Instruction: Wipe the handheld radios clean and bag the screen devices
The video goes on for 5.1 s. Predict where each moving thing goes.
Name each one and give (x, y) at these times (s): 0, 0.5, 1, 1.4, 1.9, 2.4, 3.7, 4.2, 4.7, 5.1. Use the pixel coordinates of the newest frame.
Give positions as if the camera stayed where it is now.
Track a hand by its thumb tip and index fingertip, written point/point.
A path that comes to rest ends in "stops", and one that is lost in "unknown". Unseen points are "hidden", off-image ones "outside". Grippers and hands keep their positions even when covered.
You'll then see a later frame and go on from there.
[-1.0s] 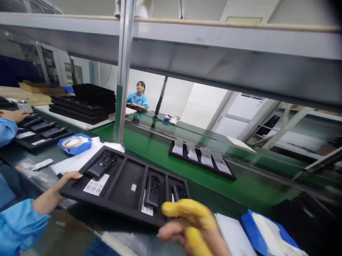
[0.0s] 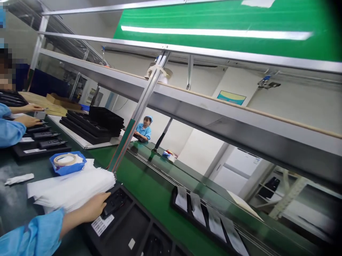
black handheld radio: (114, 202) (120, 204) (126, 198) (127, 197) (124, 203) (128, 217) (125, 207) (109, 168) (108, 146) (134, 209)
black handheld radio: (154, 247) (154, 247) (154, 247) (154, 247) (161, 217) hidden (152, 217) (154, 218) (156, 219) (158, 220)
left hand: (107, 207)/(114, 200) (116, 214)/(120, 198) (122, 209)/(126, 190) (127, 204)/(127, 188) (133, 206)/(133, 194) (132, 227)/(134, 197) (126, 189)/(132, 205) (103, 163)/(107, 165) (96, 144)/(96, 141) (129, 200)/(138, 212)

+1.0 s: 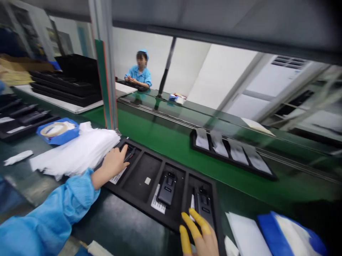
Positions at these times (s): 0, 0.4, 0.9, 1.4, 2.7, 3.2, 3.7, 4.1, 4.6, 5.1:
black handheld radio: (128, 153) (129, 152) (128, 157) (138, 166) (127, 162) (53, 139) hidden (133, 164) (137, 173) (138, 175)
black handheld radio: (167, 188) (167, 188) (165, 181) hidden (163, 179) (163, 180) (163, 180) (163, 180) (164, 184) (163, 184)
left hand: (128, 162)/(126, 146) (130, 158)/(126, 144) (132, 161)/(132, 149) (135, 180)/(134, 151) (121, 147)/(132, 160) (41, 133)/(67, 132) outside (127, 156)/(139, 165) (133, 163)/(145, 175) (135, 162)/(147, 177)
right hand: (180, 226)/(180, 212) (163, 194)/(175, 193) (158, 188)/(171, 179) unknown

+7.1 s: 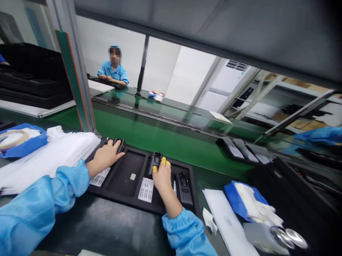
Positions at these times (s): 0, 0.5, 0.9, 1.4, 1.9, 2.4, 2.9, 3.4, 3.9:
black handheld radio: (118, 146) (114, 153) stops
black handheld radio: (184, 188) (177, 187) (168, 183) (153, 176) (142, 173) (144, 175) (147, 169) (148, 172) (147, 173)
left hand: (123, 151)/(119, 141) (136, 217)/(140, 199) (142, 217)/(143, 196) (154, 207)/(151, 169) (140, 169)/(144, 166) (140, 168)/(146, 188) (146, 188)/(147, 163) (149, 201)/(147, 163) (152, 204)/(147, 165)
right hand: (156, 166)/(160, 157) (175, 193)/(180, 182) unknown

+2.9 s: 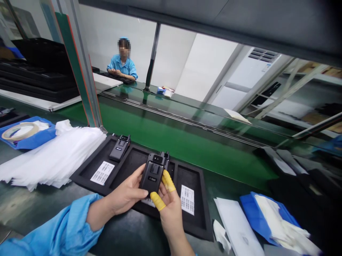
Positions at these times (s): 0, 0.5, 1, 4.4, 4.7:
black handheld radio: (152, 175) (154, 179) (153, 179) (185, 179) (186, 178)
left hand: (150, 194)/(153, 165) (153, 209)/(153, 165) (156, 212)/(153, 166) (158, 210)/(160, 205) (158, 211)/(159, 204)
right hand: (154, 191)/(164, 170) (159, 190)/(163, 171) (157, 189)/(159, 170) (189, 179)/(190, 175) (190, 179)/(190, 174)

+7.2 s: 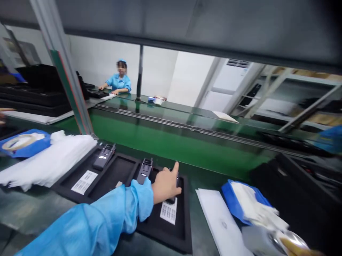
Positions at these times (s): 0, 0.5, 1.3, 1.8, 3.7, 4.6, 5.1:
black handheld radio: (173, 186) (160, 182) (157, 210) (155, 213) (149, 207) hidden hidden
small white wiping cloth: (276, 235) (245, 237) (164, 198) (161, 199) hidden hidden hidden
left hand: (180, 191)/(176, 162) (160, 202)/(166, 173) (148, 220)/(165, 202) (147, 221)/(164, 202) (150, 231)/(157, 200) unknown

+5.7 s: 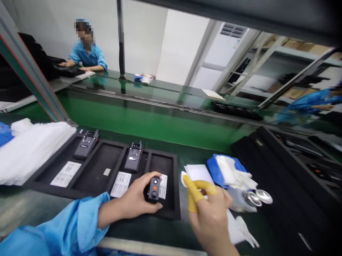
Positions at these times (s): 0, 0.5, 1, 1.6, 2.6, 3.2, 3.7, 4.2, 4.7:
black handheld radio: (154, 189) (158, 201) (160, 202) (160, 201) (159, 198) (159, 198) (159, 197) (160, 200) (160, 185)
small white wiping cloth: (184, 178) (165, 188) (169, 191) (178, 190) (170, 194) (174, 184) (169, 184) (181, 185) (182, 188)
left hand: (157, 204)/(161, 176) (161, 213)/(169, 190) (160, 211)/(170, 189) (159, 210)/(170, 189) (159, 210)/(167, 186) (159, 208)/(168, 184) (160, 208)/(168, 186) (158, 210)/(167, 187) (164, 198)/(165, 166)
right hand: (196, 195)/(190, 188) (178, 209)/(164, 196) (184, 212)/(170, 202) (190, 209)/(178, 198) (189, 213)/(170, 201) (185, 201)/(173, 196) (180, 201)/(170, 196) (187, 200)/(181, 200) (189, 200)/(182, 192)

